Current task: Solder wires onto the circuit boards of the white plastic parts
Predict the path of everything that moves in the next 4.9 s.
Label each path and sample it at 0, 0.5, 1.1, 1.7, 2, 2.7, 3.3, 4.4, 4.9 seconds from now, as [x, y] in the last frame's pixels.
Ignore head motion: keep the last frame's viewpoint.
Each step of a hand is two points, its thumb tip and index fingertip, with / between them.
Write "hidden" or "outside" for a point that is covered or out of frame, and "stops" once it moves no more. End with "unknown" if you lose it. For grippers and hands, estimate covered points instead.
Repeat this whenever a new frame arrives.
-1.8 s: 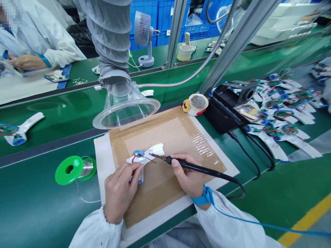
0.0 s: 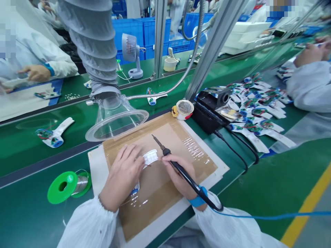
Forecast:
black soldering iron: [181, 170] [171, 167] [167, 166] [162, 165] [163, 163] [160, 171] [158, 166] [179, 173] [179, 174]
white plastic part with circuit board: [143, 164] [139, 165] [136, 168] [134, 171] [133, 172] [136, 171] stops
left hand: [143, 161]/[143, 162] [138, 162]/[138, 162] [135, 161]/[135, 164] [138, 161]/[137, 165] [137, 160]/[136, 164] [136, 159]/[135, 166] [135, 165]/[134, 169] stops
right hand: [165, 161]/[161, 160] [155, 158]/[153, 155] [145, 157]/[147, 150] [143, 160]/[144, 152] [143, 159]/[145, 151] [141, 162]/[139, 156] [143, 167]/[139, 151] [162, 167]/[159, 165] [162, 168]/[160, 165]

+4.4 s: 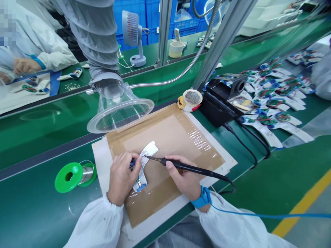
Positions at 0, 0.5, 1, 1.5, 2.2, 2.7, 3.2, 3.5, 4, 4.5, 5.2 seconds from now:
black soldering iron: [185, 167] [185, 167] [188, 166] [184, 162] [184, 163] [183, 162] [183, 163] [188, 162] [189, 161] [190, 160] [191, 158]
white plastic part with circuit board: [141, 164] [141, 164] [141, 164] [141, 164] [141, 164] [142, 164] [142, 164] [142, 164] [143, 164] [142, 164] [100, 191]
right hand: [168, 161]/[165, 158] [168, 161]/[165, 158] [173, 159]/[169, 155] [168, 155]/[166, 152] [167, 156]/[164, 154] [165, 156]/[162, 154] [166, 157]/[163, 154] [172, 154]/[169, 151] [174, 154]/[171, 144] [175, 153]/[173, 142] [181, 151]/[180, 140]

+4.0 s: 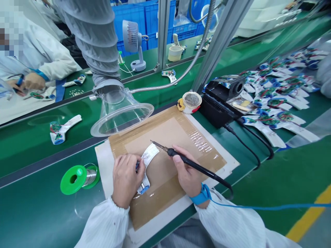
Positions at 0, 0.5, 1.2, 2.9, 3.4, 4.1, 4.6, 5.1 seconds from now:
black soldering iron: [189, 163] [190, 162] [191, 160] [191, 160] [195, 163] [193, 159] [184, 149] [180, 153]
white plastic part with circuit board: [144, 166] [143, 166] [104, 192] [40, 124] stops
white plastic part with circuit board: [63, 130] [63, 130] [63, 130] [96, 112] [96, 193] [136, 161] stops
thin solder wire: [76, 211] [76, 211] [76, 211] [76, 211] [93, 210] [113, 209] [102, 216] [93, 193]
left hand: [141, 159]/[141, 165] [144, 164]/[136, 151] [108, 213]/[76, 184] [101, 122]/[90, 105] [94, 218]/[64, 187] [103, 223]/[105, 217] [105, 217]/[104, 214] [128, 177]/[125, 189]
right hand: [174, 155]/[171, 146] [175, 155]/[173, 144] [181, 153]/[180, 142] [179, 153]/[180, 142] [184, 155]/[178, 147] [181, 154]/[177, 150] [167, 144]/[168, 141] [162, 149]/[161, 147]

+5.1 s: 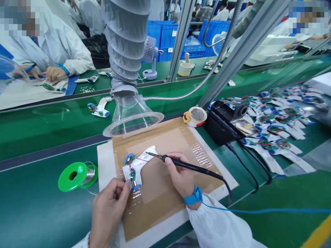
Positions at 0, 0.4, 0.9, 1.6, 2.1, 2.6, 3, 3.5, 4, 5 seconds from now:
black soldering iron: [184, 165] [182, 166] [180, 166] [183, 170] [181, 169] [184, 167] [182, 171] [170, 169] [170, 168] [168, 169]
white plastic part with circuit board: [137, 165] [137, 165] [137, 165] [137, 165] [137, 165] [137, 165] [138, 165] [141, 169] [141, 170] [141, 173]
thin solder wire: [93, 193] [93, 199] [93, 197] [93, 197] [93, 198] [119, 213] hidden hidden hidden hidden
left hand: [129, 181]/[123, 193] [132, 188]/[127, 199] [132, 186]/[129, 196] [133, 188]/[129, 200] [134, 186]/[129, 198] unknown
right hand: [167, 157]/[165, 156] [164, 159]/[163, 158] [162, 160]/[161, 158] [165, 163]/[164, 162] [163, 163]/[162, 161] [168, 160]/[167, 154] [168, 160]/[166, 158] [153, 156]/[154, 149] [152, 156]/[153, 149] [150, 158]/[149, 151]

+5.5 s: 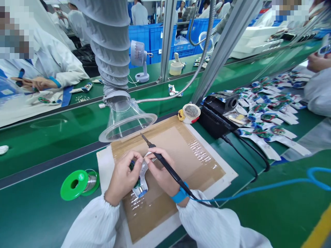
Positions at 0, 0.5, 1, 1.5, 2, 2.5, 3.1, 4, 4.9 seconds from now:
black soldering iron: [167, 165] [166, 166] [179, 167] [171, 163] [179, 166] [178, 166] [180, 167] [180, 163] [177, 164]
left hand: [141, 158]/[141, 163] [140, 158]/[140, 156] [141, 160]/[140, 164] [138, 164]/[138, 167] stops
right hand: [149, 159]/[148, 151] [148, 159]/[147, 151] [161, 159]/[160, 151] [154, 156]/[151, 148] [164, 161]/[163, 158] [163, 162]/[161, 160] [164, 162]/[163, 160] [164, 159]/[163, 156] [160, 161]/[160, 159]

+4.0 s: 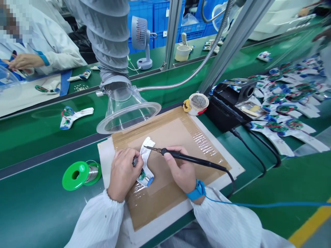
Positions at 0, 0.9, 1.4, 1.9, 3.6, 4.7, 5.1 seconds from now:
black soldering iron: [184, 157] [181, 158] [185, 157] [192, 155] [215, 152] [206, 159] [200, 162]
white plastic part with circuit board: [144, 162] [144, 162] [145, 162] [143, 162] [79, 109] stops
white plastic part with circuit board: [72, 117] [72, 117] [72, 117] [72, 117] [101, 104] [143, 163] [143, 163]
left hand: [138, 155]/[139, 160] [139, 155]/[139, 160] [139, 155]/[140, 160] [150, 174]/[133, 143] [106, 100]/[98, 98] unknown
right hand: [167, 152]/[166, 149] [163, 155]/[162, 152] [167, 153]/[166, 150] [176, 148]/[175, 143] [199, 143]/[198, 140] [190, 150]/[188, 146] [186, 154]/[183, 150]

